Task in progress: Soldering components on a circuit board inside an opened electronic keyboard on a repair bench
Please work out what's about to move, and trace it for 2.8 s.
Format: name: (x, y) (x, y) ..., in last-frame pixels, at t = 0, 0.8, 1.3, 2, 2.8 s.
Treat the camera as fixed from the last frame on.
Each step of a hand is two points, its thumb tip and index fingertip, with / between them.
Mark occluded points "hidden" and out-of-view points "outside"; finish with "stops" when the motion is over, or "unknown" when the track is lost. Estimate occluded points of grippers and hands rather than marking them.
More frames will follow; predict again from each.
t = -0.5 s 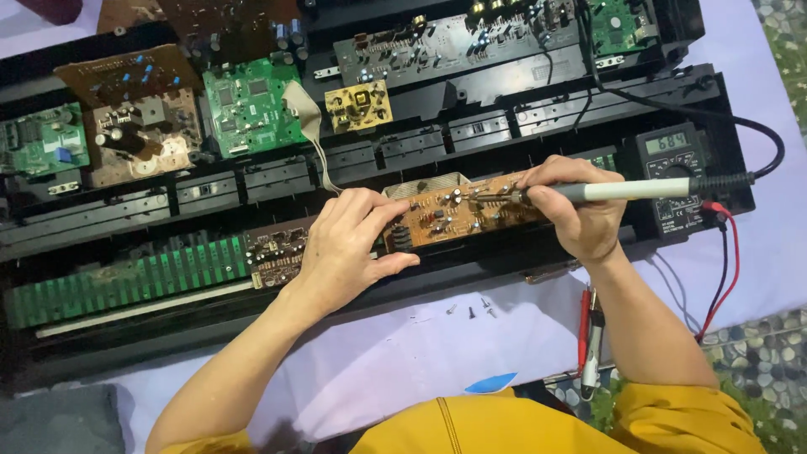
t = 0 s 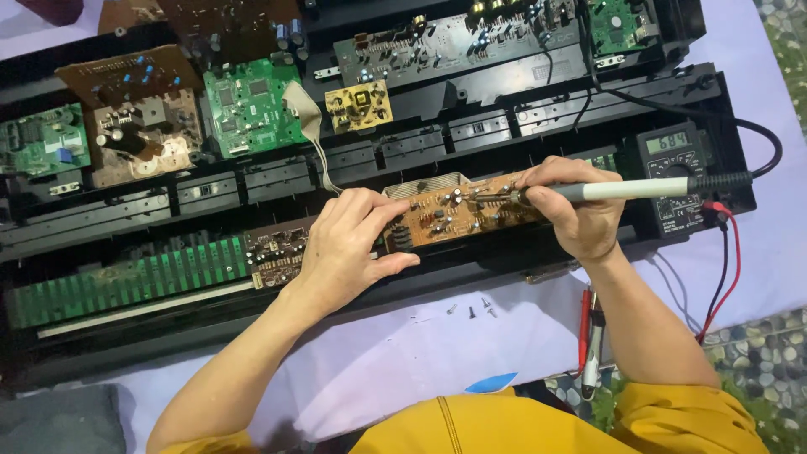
white and grey soldering iron: (603, 190) (605, 183) (637, 146) outside (765, 205)
right hand: (524, 181)/(525, 183) (529, 176)/(530, 174) (579, 148)/(568, 159) (789, 220)/outside (747, 290)/(753, 287)

